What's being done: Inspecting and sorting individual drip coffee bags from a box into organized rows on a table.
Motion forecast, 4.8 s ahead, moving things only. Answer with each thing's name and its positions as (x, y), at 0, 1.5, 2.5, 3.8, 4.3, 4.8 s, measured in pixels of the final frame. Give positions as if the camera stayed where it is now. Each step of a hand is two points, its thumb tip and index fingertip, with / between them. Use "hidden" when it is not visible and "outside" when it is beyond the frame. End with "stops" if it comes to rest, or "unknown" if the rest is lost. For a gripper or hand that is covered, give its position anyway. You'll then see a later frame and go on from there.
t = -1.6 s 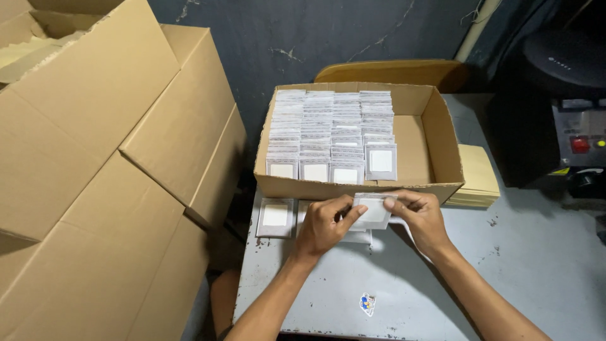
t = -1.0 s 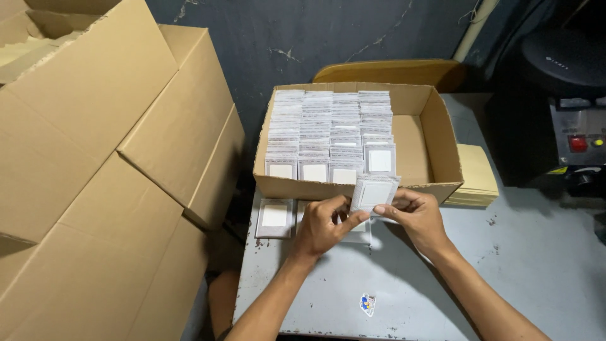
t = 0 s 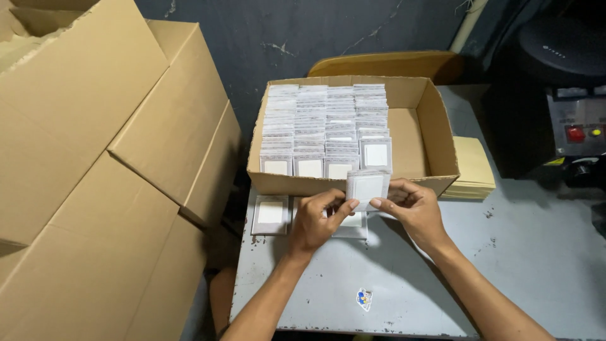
white drip coffee bag in clear sachet: (367, 189) (369, 201) (366, 210) (362, 207) stops
left hand: (358, 201)/(349, 208) (355, 202)/(349, 206) (352, 199)/(350, 205) (350, 199)/(346, 204) stops
right hand: (369, 202)/(373, 186) (355, 213)/(364, 213) (356, 222)/(357, 215) stops

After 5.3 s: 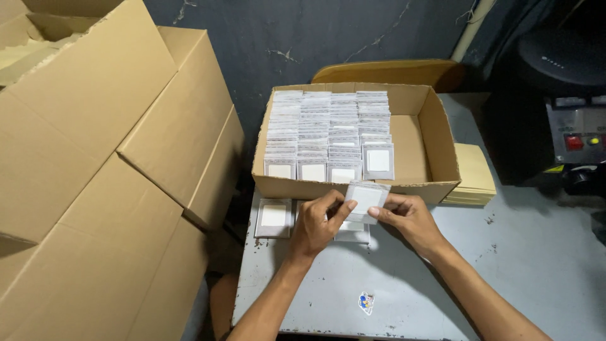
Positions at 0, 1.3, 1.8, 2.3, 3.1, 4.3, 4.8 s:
white drip coffee bag in clear sachet: (365, 201) (372, 196) (369, 198) (369, 198) (370, 198) (393, 188) (394, 228)
left hand: (353, 203)/(344, 213) (364, 214)/(348, 224) (360, 207)/(347, 224) (360, 208)/(345, 225) (362, 211)/(347, 224) (352, 214)/(346, 219) (347, 228)/(351, 217)
right hand: (361, 209)/(359, 204) (369, 205)/(369, 198) (372, 202)/(371, 194) (372, 202)/(371, 194) (373, 201)/(372, 191) (398, 191)/(400, 186) (406, 230)/(403, 223)

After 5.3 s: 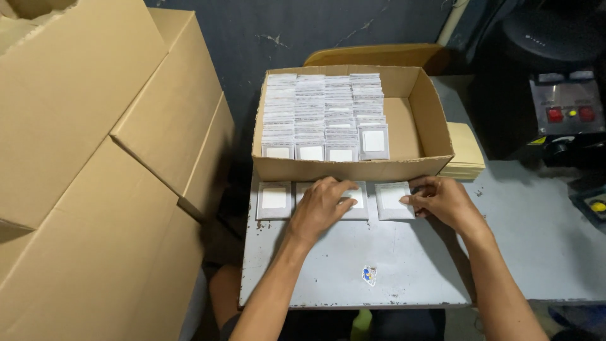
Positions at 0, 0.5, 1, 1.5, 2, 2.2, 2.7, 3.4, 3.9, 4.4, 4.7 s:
left hand: (351, 205)/(354, 192) (358, 207)/(358, 191) (363, 219)/(362, 192) (365, 222)/(363, 192) (366, 222)/(363, 192) (364, 221)/(362, 191) (364, 221)/(363, 192) (375, 217)/(364, 189) (375, 217)/(363, 189) (342, 168)/(339, 172) (312, 166)/(312, 144)
right hand: (405, 203)/(411, 188) (402, 205)/(406, 190) (396, 220)/(390, 194) (396, 219)/(392, 194) (395, 220)/(392, 194) (395, 220)/(392, 193) (398, 220)/(393, 192) (397, 220)/(394, 192) (398, 219)/(393, 191) (404, 188)/(409, 195) (408, 176)/(410, 164)

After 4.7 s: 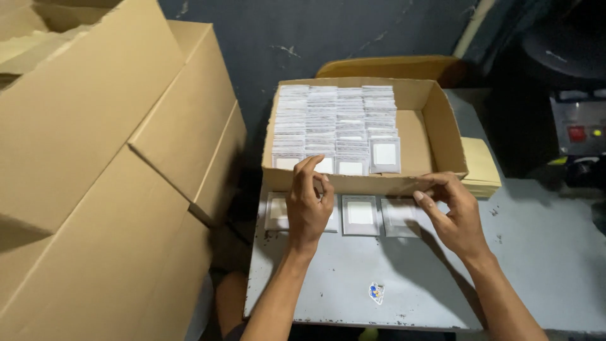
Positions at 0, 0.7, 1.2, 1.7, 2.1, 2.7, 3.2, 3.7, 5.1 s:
white drip coffee bag in clear sachet: (351, 168) (348, 166) (349, 167) (364, 147) (374, 195) (389, 204) (390, 204) (389, 205) (379, 216)
left hand: (319, 180)/(321, 159) (315, 172)/(320, 162) (316, 172)/(321, 162) (330, 172)/(327, 164) (361, 191)/(357, 199) (373, 193)/(365, 205) (373, 193)/(363, 208) (374, 194)/(364, 210) (367, 191)/(357, 211)
right hand: (417, 193)/(420, 181) (358, 171)/(355, 160) (361, 173)/(357, 161) (375, 150)/(379, 118) (376, 203)/(376, 180) (386, 190)/(388, 194) (390, 187)/(391, 196) (381, 194)/(385, 200) (383, 199)/(380, 207)

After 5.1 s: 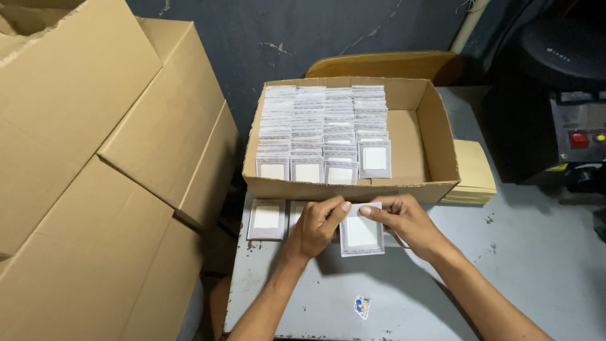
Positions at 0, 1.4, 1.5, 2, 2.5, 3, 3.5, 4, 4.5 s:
white drip coffee bag in clear sachet: (362, 229) (352, 207) (349, 207) (345, 206) (347, 205) (353, 200) (359, 194) (359, 197) (362, 193)
left hand: (348, 204)/(338, 225) (351, 207)/(342, 214) (349, 202)/(341, 209) (342, 200)/(336, 209) (347, 207)/(339, 214) (346, 207)/(338, 215) (348, 207)/(342, 214) (347, 208)/(341, 216) (351, 211)/(343, 219)
right hand: (366, 212)/(363, 220) (376, 198)/(376, 195) (373, 202)/(372, 197) (367, 205)/(367, 201) (366, 199)/(367, 200) (368, 202)/(369, 200) (367, 194)/(367, 191) (367, 197)/(368, 195) (372, 197)/(372, 194)

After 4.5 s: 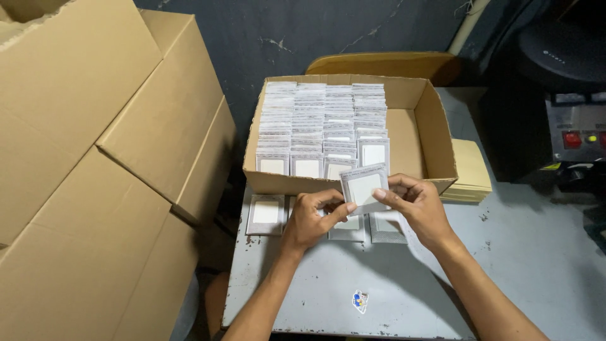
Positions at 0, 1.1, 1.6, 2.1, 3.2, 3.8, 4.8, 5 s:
white drip coffee bag in clear sachet: (365, 189) (405, 196) (393, 231) (388, 226) stops
left hand: (355, 206)/(347, 214) (340, 204)/(343, 207) (340, 210)/(338, 203) (345, 238)/(350, 225) (349, 235)/(354, 224) (346, 235)/(351, 222) (355, 226)/(354, 219) (340, 205)/(327, 215)
right hand: (375, 193)/(375, 189) (412, 199)/(413, 190) (410, 236)/(408, 217) (404, 234)/(408, 214) (402, 235)/(407, 215) (403, 234)/(410, 216) (413, 222)/(418, 211) (425, 212)/(428, 204)

